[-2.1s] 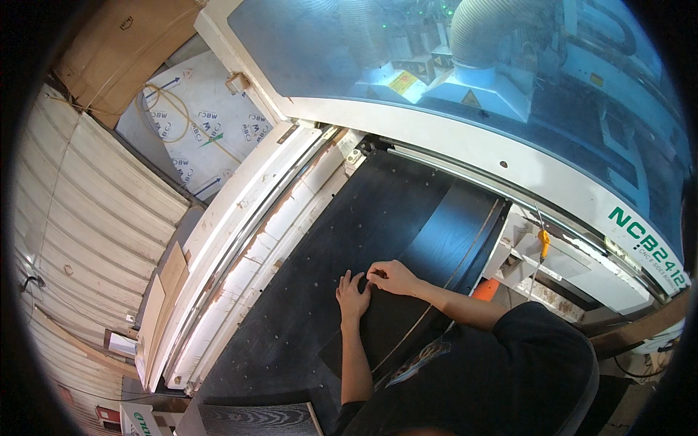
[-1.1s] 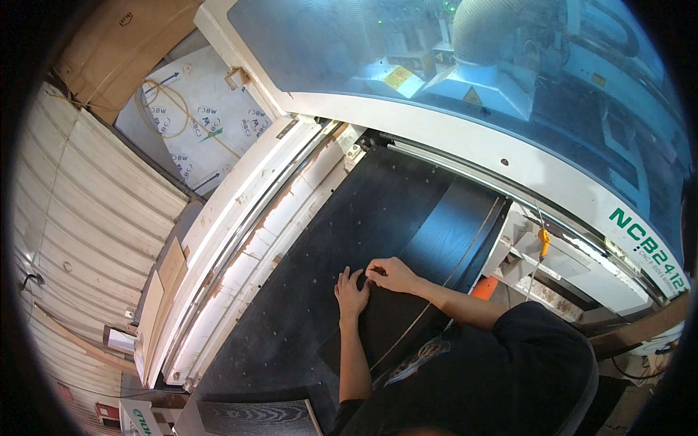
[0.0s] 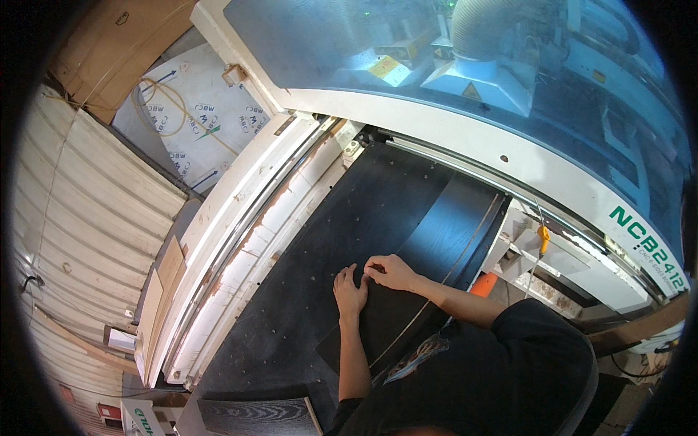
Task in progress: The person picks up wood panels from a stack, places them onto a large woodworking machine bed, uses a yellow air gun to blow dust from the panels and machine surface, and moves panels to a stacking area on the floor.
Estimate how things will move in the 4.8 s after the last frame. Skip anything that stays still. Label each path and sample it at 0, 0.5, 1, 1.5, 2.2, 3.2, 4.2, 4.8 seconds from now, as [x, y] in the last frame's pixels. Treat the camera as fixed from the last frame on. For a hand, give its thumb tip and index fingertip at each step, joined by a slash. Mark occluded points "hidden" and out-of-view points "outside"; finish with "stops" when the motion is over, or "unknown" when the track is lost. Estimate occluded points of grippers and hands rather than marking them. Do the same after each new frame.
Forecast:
right hand: [367, 272]/[368, 271] [367, 273]/[367, 272] [367, 272]/[368, 272] [367, 272]/[368, 272] [368, 272]/[368, 272] [401, 271]/[401, 267] [539, 234]/[546, 231] [540, 231]/[544, 236]

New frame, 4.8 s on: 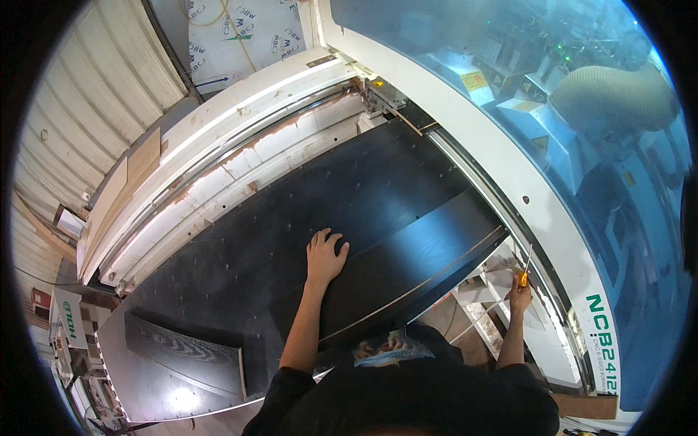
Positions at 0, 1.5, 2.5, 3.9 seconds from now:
yellow air gun: [522, 279] [482, 241] [531, 295] hidden
black wood-grain panel: [416, 118] [416, 118] [327, 199] [226, 329]
left hand: [346, 246]/[339, 235] [345, 240]/[338, 225] [298, 252]/[285, 230] [214, 334]/[194, 337]
right hand: [516, 275]/[516, 281] [471, 248]/[475, 252] [531, 290]/[539, 287] [308, 289]/[308, 284]

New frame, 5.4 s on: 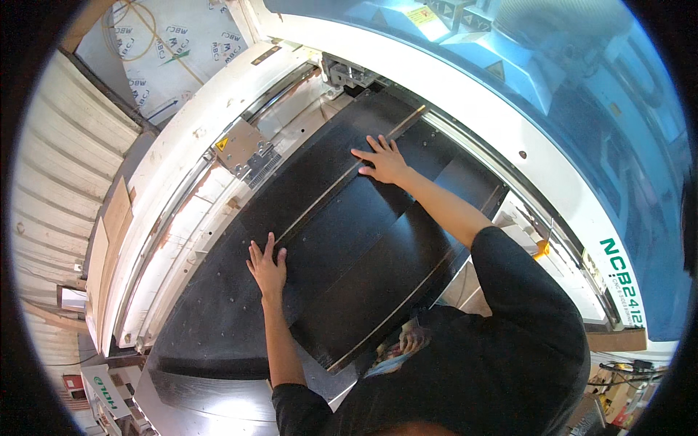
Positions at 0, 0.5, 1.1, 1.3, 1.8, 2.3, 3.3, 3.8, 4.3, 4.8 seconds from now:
black wood-grain panel: [322, 169] [323, 142] [320, 148] [318, 149] [312, 148] [313, 149] hidden hidden hidden hidden
left hand: [284, 249]/[269, 233] [291, 211]/[279, 200] [295, 207]/[262, 202] [297, 208]/[262, 205] [299, 205]/[264, 204] [298, 205]/[262, 202] [351, 415]/[339, 418] [359, 412]/[344, 414] [392, 428]/[386, 434] [390, 399]/[391, 394]
right hand: [359, 171]/[353, 152] [364, 139]/[361, 118] [358, 143]/[373, 114] [358, 144]/[373, 114] [363, 140]/[371, 114] [358, 131]/[369, 109] [318, 296]/[306, 292] [338, 371]/[330, 370] outside outside

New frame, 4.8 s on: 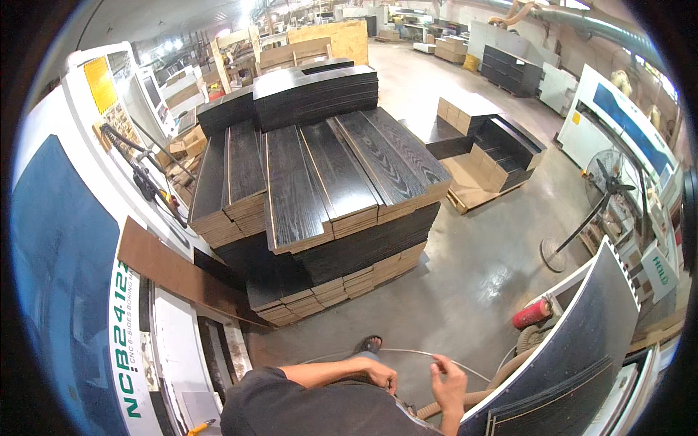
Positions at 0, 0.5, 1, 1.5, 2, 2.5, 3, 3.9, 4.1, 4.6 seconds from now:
left hand: [390, 399]/[387, 399] [405, 363]/[406, 363] [403, 326]/[400, 325] [419, 308]/[426, 304] [446, 292]/[443, 294] [445, 284]/[447, 289] [463, 286]/[466, 279] [457, 295]/[454, 298] [456, 293]/[452, 296] [408, 276]/[401, 273]
right hand: [432, 369]/[435, 361] [421, 371]/[420, 368] [413, 333]/[414, 329] [428, 295]/[428, 297] [449, 266]/[449, 263] [442, 271]/[439, 273] [449, 275]/[447, 281] [462, 283]/[465, 281] [471, 299]/[471, 297] [461, 289]/[460, 298]

